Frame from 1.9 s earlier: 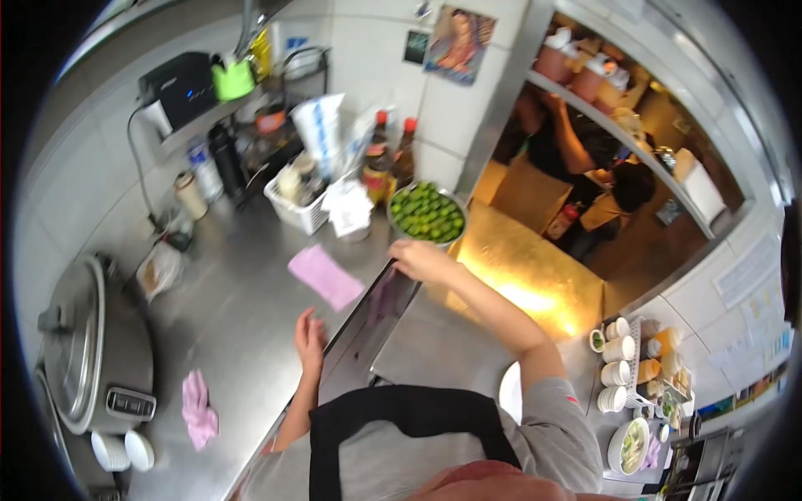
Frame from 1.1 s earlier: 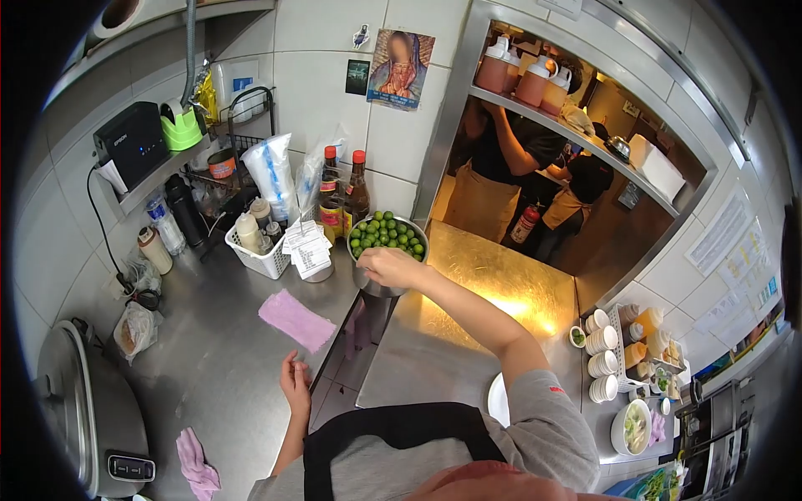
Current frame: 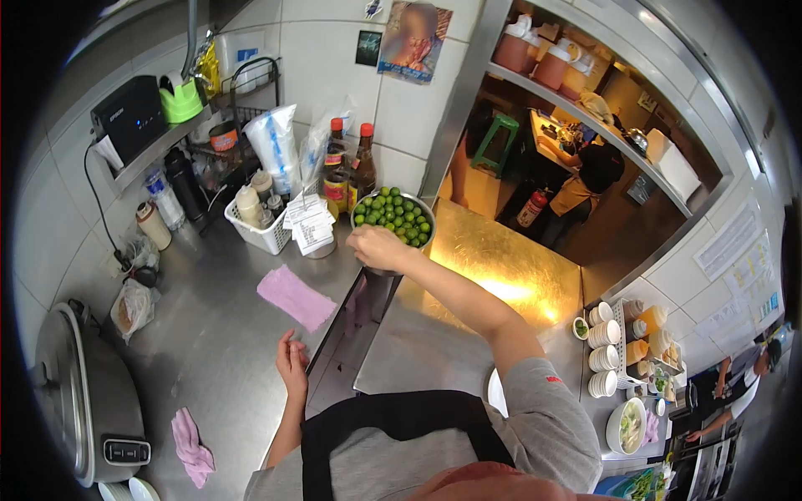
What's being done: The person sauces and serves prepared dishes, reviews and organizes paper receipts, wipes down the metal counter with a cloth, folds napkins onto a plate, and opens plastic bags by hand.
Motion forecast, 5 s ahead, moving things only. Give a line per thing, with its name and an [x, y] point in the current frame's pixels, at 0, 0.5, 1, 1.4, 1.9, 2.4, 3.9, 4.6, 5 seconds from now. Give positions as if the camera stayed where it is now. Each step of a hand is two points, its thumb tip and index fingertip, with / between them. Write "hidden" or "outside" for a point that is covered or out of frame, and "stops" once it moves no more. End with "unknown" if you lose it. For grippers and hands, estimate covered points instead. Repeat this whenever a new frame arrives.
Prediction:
left hand: [292, 343]/[293, 331] [282, 270]/[288, 261] [294, 243]/[289, 237] [300, 247]/[296, 240] [303, 248]/[299, 241] [301, 239]/[299, 232] [326, 265]/[325, 270] [549, 453]/[550, 450] outside
right hand: [360, 253]/[355, 246] [318, 246]/[308, 228] [323, 208]/[320, 202] [327, 211]/[321, 194] [332, 213]/[318, 195] [316, 223]/[314, 217] [350, 311]/[345, 287] [531, 494]/[557, 469] outside

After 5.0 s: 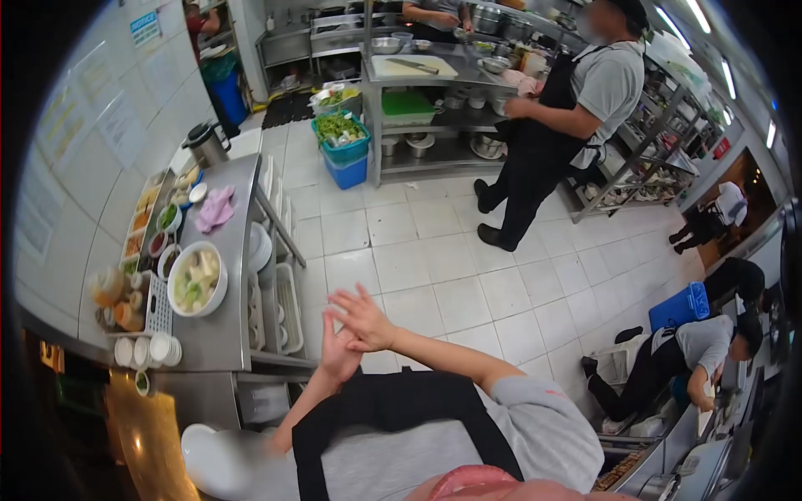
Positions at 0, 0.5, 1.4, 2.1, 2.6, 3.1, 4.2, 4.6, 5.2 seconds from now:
left hand: [321, 313]/[357, 301] [366, 216]/[391, 213] [342, 177]/[366, 168] [376, 181]/[401, 178] [375, 177]/[410, 182] [334, 141]/[368, 134] [367, 184]/[369, 121] [411, 90]/[439, 74] [289, 182]/[269, 179]
right hand: [344, 350]/[327, 312] [400, 204]/[392, 197] [354, 209]/[341, 189] [390, 207]/[377, 180] [397, 204]/[389, 180] [484, 66]/[504, 48] [667, 172]/[687, 152] [654, 141]/[685, 137] [380, 134]/[376, 129]

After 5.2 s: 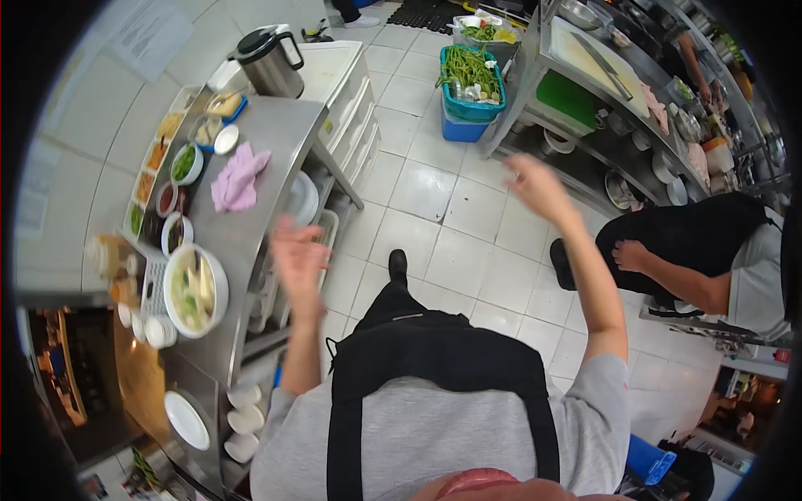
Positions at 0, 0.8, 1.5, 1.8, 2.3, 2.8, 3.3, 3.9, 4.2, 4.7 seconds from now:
bundle of crumpled receipts: [482, 96] [482, 96] [482, 96] [484, 97] [492, 77] [493, 69] [482, 41] [477, 6] [482, 3] [488, 1]
left hand: [319, 253]/[293, 226] [409, 125]/[398, 113] [435, 111]/[423, 110] [437, 107]/[425, 106] [447, 88]/[439, 82] [445, 79]/[442, 71] [457, 32]/[454, 21] [476, 11]/[471, 10] [480, 11]/[476, 7] [470, 5]/[480, 8]
right hand: [511, 190]/[511, 174] [499, 122]/[500, 121] [492, 102]/[492, 104] [492, 103]/[493, 105] [498, 83]/[498, 83] [501, 83]/[500, 83] [480, 54]/[474, 52] [493, 16]/[486, 22] [485, 9]/[507, 14] [492, 6]/[512, 4]

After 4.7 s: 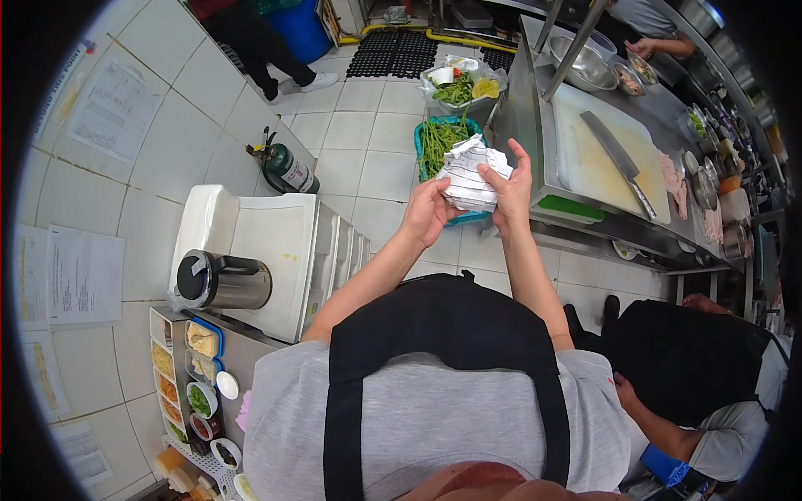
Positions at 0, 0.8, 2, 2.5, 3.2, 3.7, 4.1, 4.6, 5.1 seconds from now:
bundle of crumpled receipts: [474, 177] [474, 177] [447, 167] [456, 176] [457, 174] [458, 174] [458, 172] [456, 173] [447, 168]
single crumpled receipt: hidden hidden hidden [457, 154] [498, 132] [505, 132] [509, 127] [484, 139] [452, 157]
left hand: [446, 179]/[461, 172] [434, 177]/[435, 175] [450, 179]/[444, 160] [454, 186]/[449, 163] [452, 192]/[446, 164] stops
right hand: [480, 165]/[510, 140] [482, 169]/[507, 145] [461, 186]/[461, 172] [479, 165]/[475, 159] [522, 158]/[514, 151] [527, 166]/[519, 157] [521, 169]/[515, 157] [498, 185]/[493, 172] [466, 199]/[464, 185]

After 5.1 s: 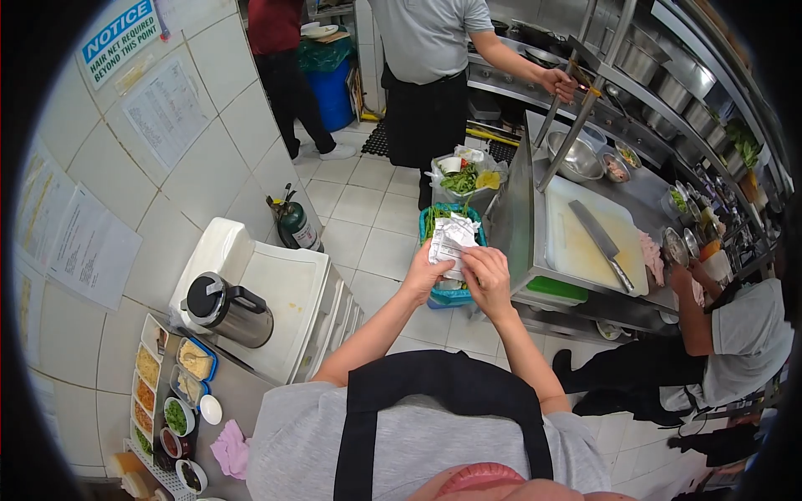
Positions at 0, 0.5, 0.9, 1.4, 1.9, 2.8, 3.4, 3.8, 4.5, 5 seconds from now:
bundle of crumpled receipts: [451, 245] [444, 254] [442, 264] [440, 258] [427, 256] [448, 284] hidden hidden hidden hidden
left hand: [453, 261]/[448, 240] [431, 246]/[442, 242] [434, 266]/[438, 257] [440, 269]/[437, 252] [408, 262]/[415, 261] [330, 414]/[326, 409] outside outside unknown
right hand: [467, 268]/[467, 256] [455, 284]/[453, 263] [460, 284]/[453, 273] [463, 270]/[455, 266] [452, 265]/[447, 260] [447, 275]/[441, 266] outside outside unknown

